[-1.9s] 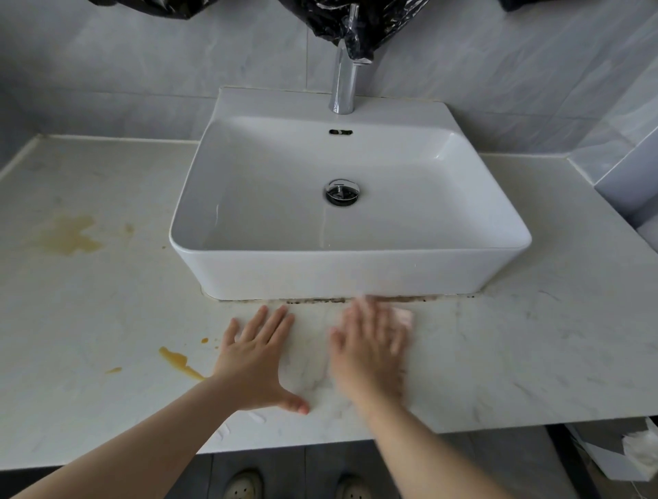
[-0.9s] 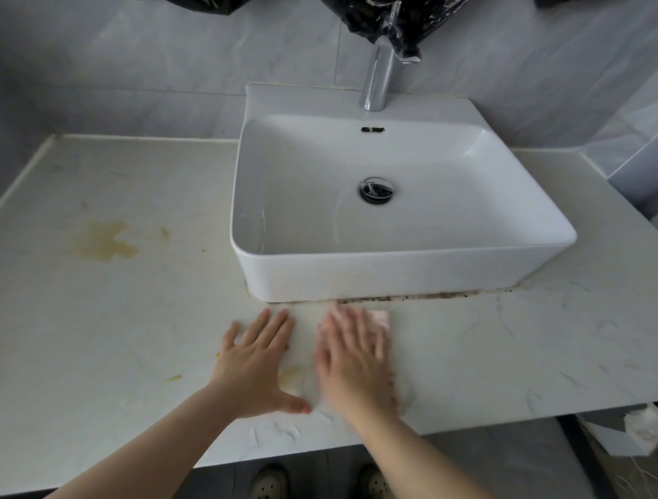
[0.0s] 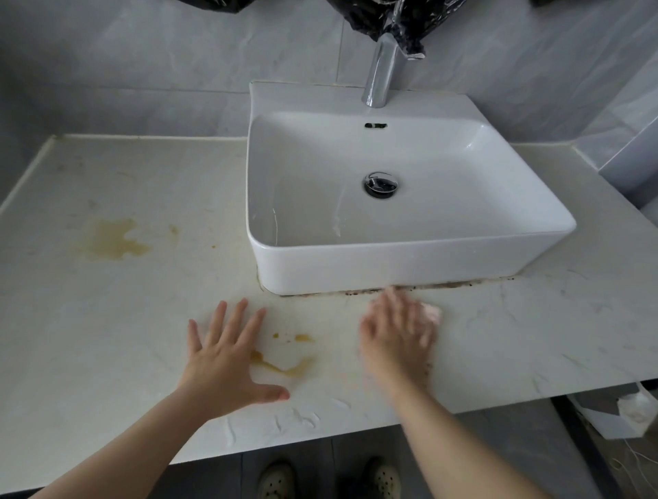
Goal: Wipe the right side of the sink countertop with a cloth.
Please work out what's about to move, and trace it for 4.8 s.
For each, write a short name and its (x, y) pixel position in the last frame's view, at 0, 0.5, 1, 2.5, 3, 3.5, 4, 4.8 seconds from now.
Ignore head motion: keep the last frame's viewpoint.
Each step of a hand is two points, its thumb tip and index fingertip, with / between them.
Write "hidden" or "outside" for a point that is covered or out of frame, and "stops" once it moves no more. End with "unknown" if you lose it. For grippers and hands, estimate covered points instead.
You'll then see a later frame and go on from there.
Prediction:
small pink patterned cloth: (407, 325) (362, 337) (395, 330) (324, 335) (238, 334) (209, 345) (212, 358) (316, 313)
left hand: (288, 401)/(250, 295) (264, 394)/(221, 345) (257, 390)/(218, 347) (212, 374)/(195, 309) (154, 360)/(151, 330) (139, 355)/(152, 331) (142, 357)/(152, 336) (246, 311)/(236, 274)
right hand: (356, 319)/(363, 294) (318, 335)/(336, 305) (341, 324)/(359, 295) (281, 344)/(299, 314) (194, 362)/(211, 329) (161, 372)/(170, 342) (173, 391)/(176, 355) (292, 340)/(295, 305)

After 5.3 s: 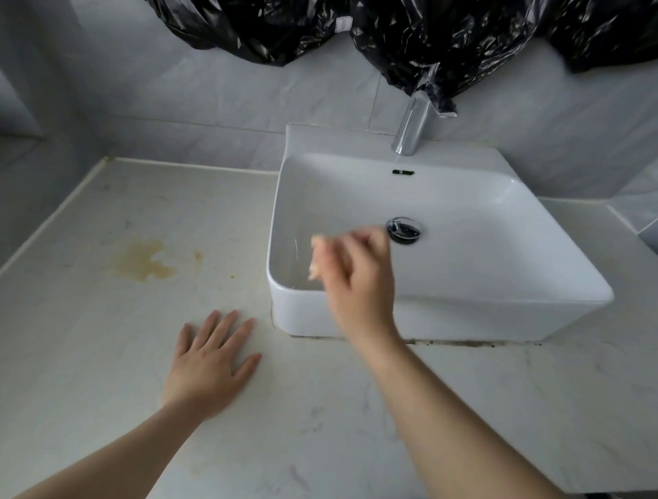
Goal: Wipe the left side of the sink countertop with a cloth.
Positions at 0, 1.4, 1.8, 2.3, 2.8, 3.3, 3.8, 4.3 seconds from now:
small pink patterned cloth: (329, 262) (375, 263) (377, 265) (271, 333) (247, 365) (259, 373) (350, 371) (339, 386)
left hand: (256, 350)/(249, 320) (254, 346)/(245, 328) (255, 347)/(246, 327) (239, 358)/(239, 332) (229, 350)/(221, 354) (241, 361)/(234, 340) (266, 373)/(271, 352) (257, 374)/(272, 336)
right hand: (320, 237)/(324, 269) (365, 234)/(379, 244) (377, 237)/(387, 240) (270, 319)/(274, 302) (244, 348)/(252, 339) (274, 359)/(295, 321) (325, 387)/(323, 358) (308, 391)/(322, 368)

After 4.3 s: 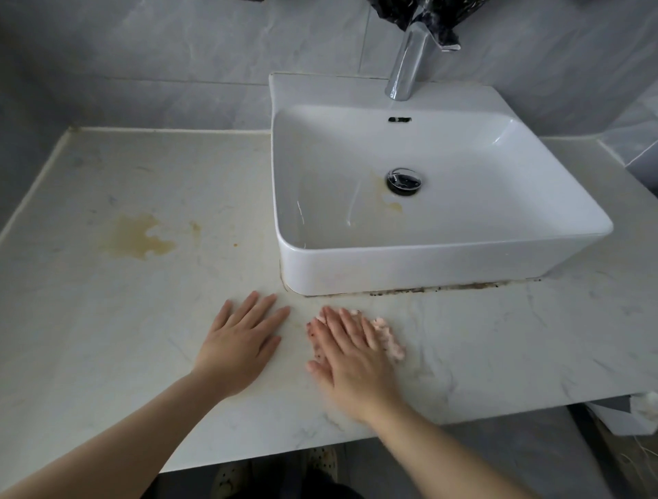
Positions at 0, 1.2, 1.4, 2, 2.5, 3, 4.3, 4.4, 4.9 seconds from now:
small pink patterned cloth: (357, 337) (370, 344) (242, 362) (290, 347) (300, 332) (279, 309) (91, 333) (73, 364) (14, 364)
left hand: (281, 334)/(285, 298) (187, 429)/(177, 345) (166, 431)/(162, 342) (139, 418)/(138, 340) (109, 433)/(120, 319) (119, 426)/(118, 313) outside outside outside
right hand: (329, 345)/(337, 323) (302, 327)/(343, 304) (185, 389)/(220, 350) (253, 349)/(261, 318) (255, 327)/(272, 295) (226, 320)/(241, 296) (30, 369)/(50, 349) outside/(4, 411) outside

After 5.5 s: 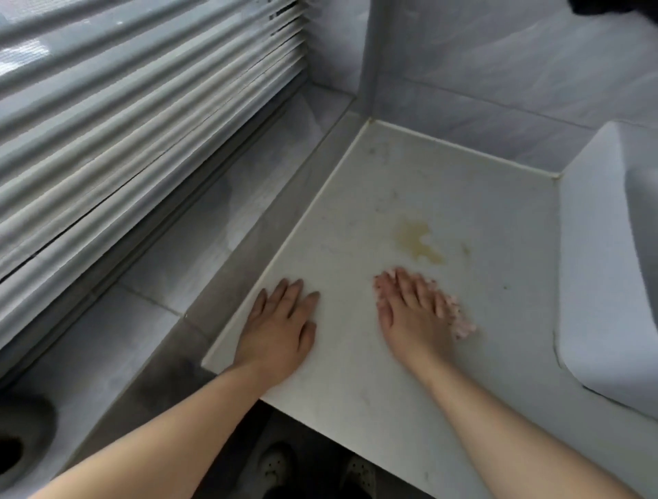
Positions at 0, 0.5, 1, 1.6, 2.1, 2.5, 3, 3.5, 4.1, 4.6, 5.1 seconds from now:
small pink patterned cloth: (427, 301) (512, 303) (469, 276) (486, 265) (497, 259) (404, 238) (409, 249) (498, 295) (482, 292) (440, 265) (371, 237)
left hand: (314, 319)/(315, 282) (357, 267)/(339, 228) (359, 262)/(338, 223) (355, 264)/(331, 235) (358, 261)/(336, 222) (346, 257)/(335, 226) (347, 257)/(334, 228) (345, 258)/(331, 232) (340, 266)/(319, 245) (323, 274)/(300, 261) (321, 269)/(302, 259)
right hand: (383, 301)/(381, 284) (455, 287)/(455, 273) (427, 270)/(425, 261) (443, 261)/(441, 252) (461, 241)/(465, 231) (379, 241)/(373, 225) (374, 252)/(367, 237) (454, 287)/(451, 273) (447, 277)/(445, 265) (397, 258)/(395, 249) (331, 238)/(327, 218)

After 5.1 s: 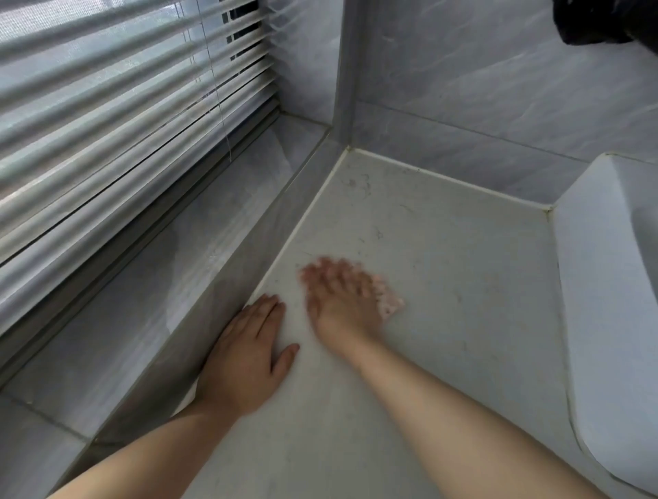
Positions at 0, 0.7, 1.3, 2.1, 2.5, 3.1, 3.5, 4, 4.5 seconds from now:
small pink patterned cloth: (355, 288) (462, 293) (482, 268) (476, 242) (381, 203) (397, 173) (500, 213) (534, 245) (431, 248)
left hand: (295, 333)/(275, 315) (335, 297)/(326, 263) (367, 250)/(341, 212) (367, 248)/(335, 210) (357, 257)/(325, 235) (358, 257)/(326, 231) (360, 254)/(327, 227) (367, 248)/(335, 211) (359, 256)/(326, 231)
right hand: (308, 291)/(304, 265) (419, 272)/(426, 250) (449, 244)/(455, 230) (439, 235)/(438, 227) (352, 200)/(351, 180) (370, 168)/(371, 155) (470, 200)/(475, 185) (515, 225)/(527, 214) (403, 253)/(396, 242)

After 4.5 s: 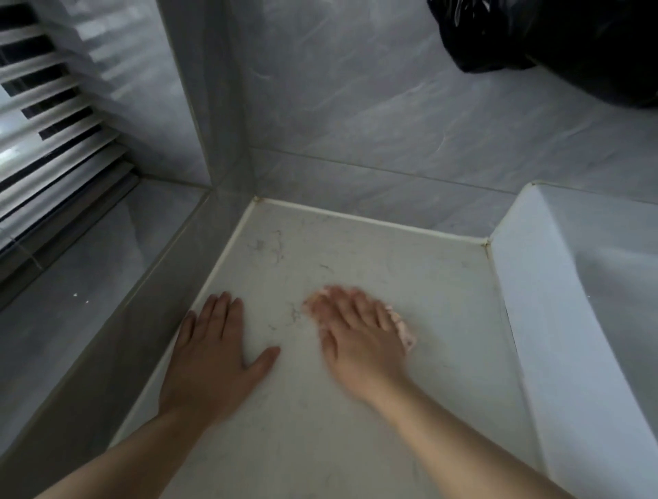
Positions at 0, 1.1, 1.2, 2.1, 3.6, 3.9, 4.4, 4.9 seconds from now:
small pink patterned cloth: (362, 318) (371, 238) (440, 259) (449, 402) (264, 344) (306, 265) (267, 360) (486, 426)
left hand: (272, 347)/(232, 313) (270, 348)/(231, 314) (271, 348)/(230, 314) (256, 375)/(232, 331) (230, 412)/(194, 379) (229, 426)/(195, 376) (179, 417)/(179, 384) (188, 481)/(170, 432)
right hand: (328, 334)/(322, 313) (350, 236)/(351, 215) (406, 248)/(411, 227) (395, 423)/(397, 382) (219, 376)/(206, 346) (266, 266)/(270, 242) (219, 389)/(203, 356) (420, 396)/(431, 357)

